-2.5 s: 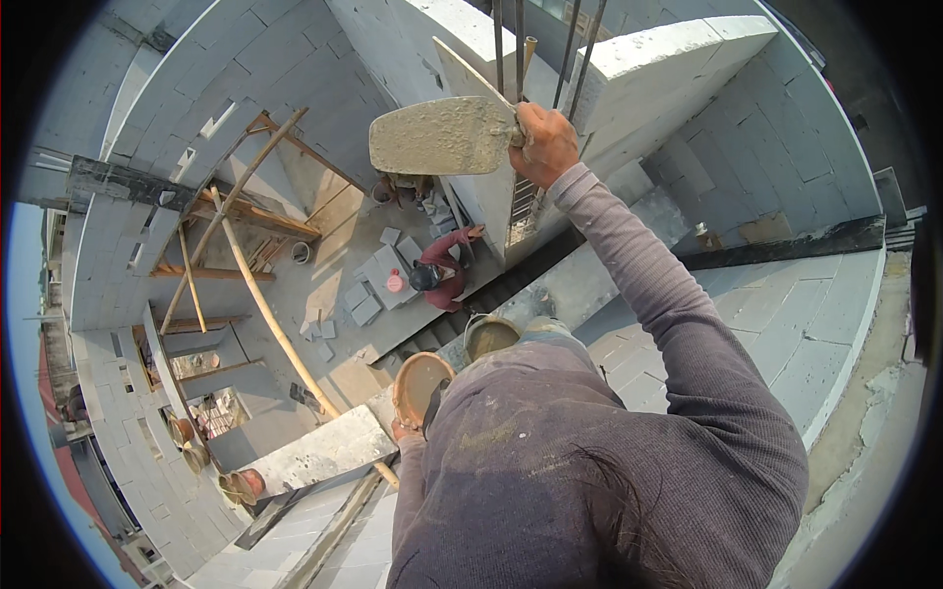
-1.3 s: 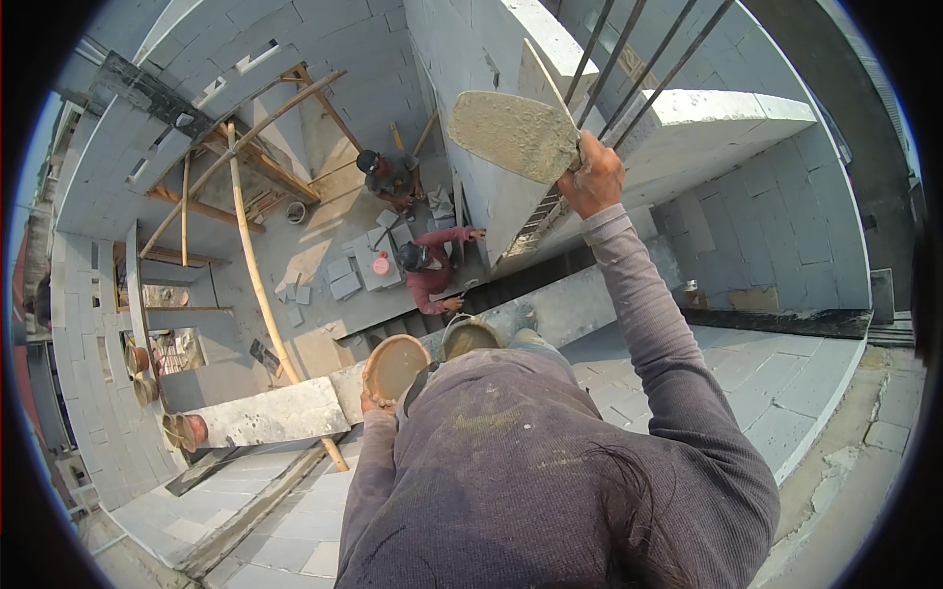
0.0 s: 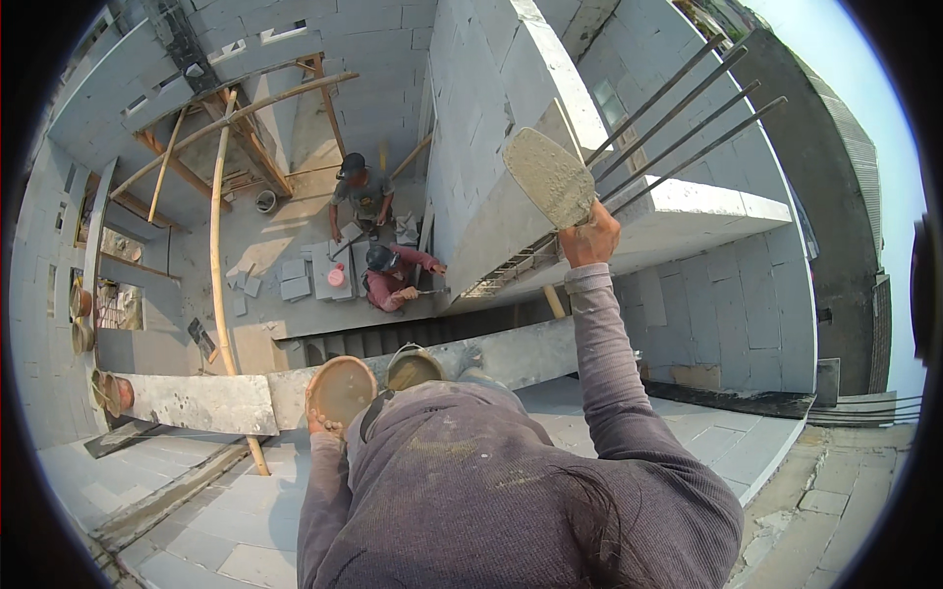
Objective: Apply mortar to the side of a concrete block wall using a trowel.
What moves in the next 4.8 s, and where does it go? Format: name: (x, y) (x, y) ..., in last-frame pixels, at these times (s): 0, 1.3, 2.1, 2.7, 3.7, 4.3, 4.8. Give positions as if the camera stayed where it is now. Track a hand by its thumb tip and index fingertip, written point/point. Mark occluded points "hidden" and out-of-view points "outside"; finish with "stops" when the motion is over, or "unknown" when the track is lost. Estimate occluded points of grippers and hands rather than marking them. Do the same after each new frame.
mortar-covered steel trowel: (553, 178) (561, 192) (541, 200) (530, 199) (521, 192) (513, 196) (508, 192)
long thin formwork board: (508, 221) (490, 237) (494, 240) (497, 239) (508, 243) stops
right hand: (562, 206)/(577, 200) (562, 214)/(572, 198) (550, 218)/(567, 207) stops

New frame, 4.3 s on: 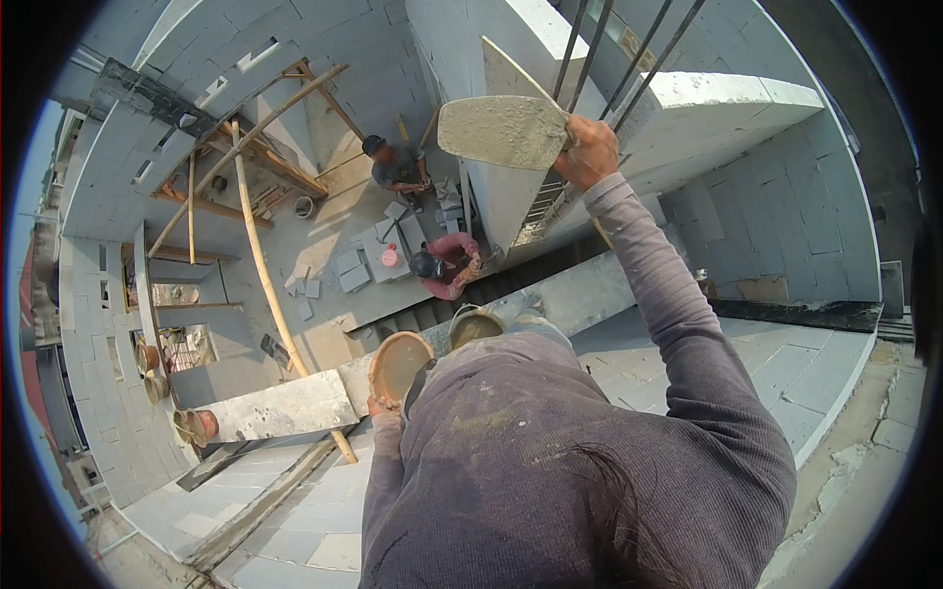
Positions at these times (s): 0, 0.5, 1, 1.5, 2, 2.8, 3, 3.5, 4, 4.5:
mortar-covered steel trowel: (507, 133) (500, 130) (497, 128) (499, 128) (498, 125) (506, 141) (515, 145) (528, 138) (520, 137) (505, 142)

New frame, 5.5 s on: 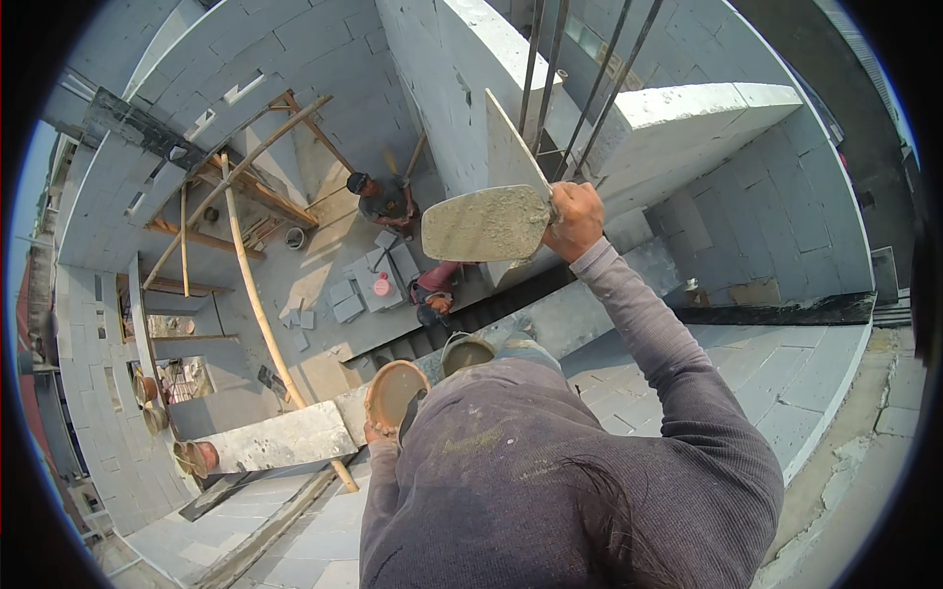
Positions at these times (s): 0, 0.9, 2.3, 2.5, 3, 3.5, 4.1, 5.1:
mortar-covered steel trowel: (489, 224) (524, 188) (506, 180) stops
long thin formwork board: (510, 180) (486, 235) (481, 232) (482, 236) (484, 237) (481, 238) stops
right hand: (544, 215)/(551, 201) (543, 201)/(559, 184) (542, 188)/(549, 176) stops

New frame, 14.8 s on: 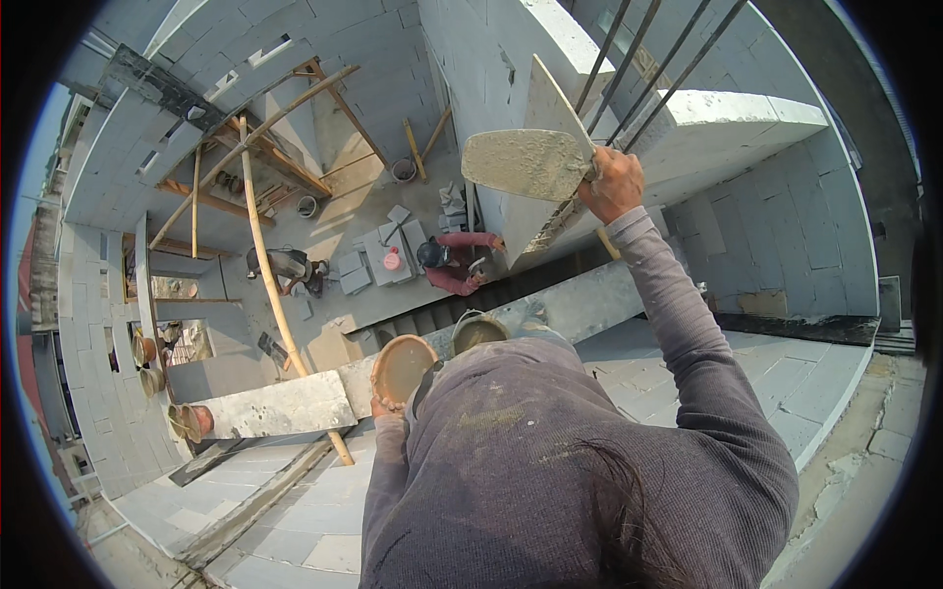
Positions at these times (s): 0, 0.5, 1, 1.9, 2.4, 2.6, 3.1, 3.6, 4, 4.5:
mortar-covered steel trowel: (530, 163) (521, 163) (527, 138) stops
left hand: (372, 393)/(385, 394) (371, 388)/(384, 389) (368, 382)/(378, 391) (368, 377)/(377, 377) stops
right hand: (580, 172)/(586, 155) (573, 181)/(588, 174) (575, 174)/(582, 162) (572, 170)/(583, 162) (579, 176)/(586, 157) (572, 172)/(584, 162) stops

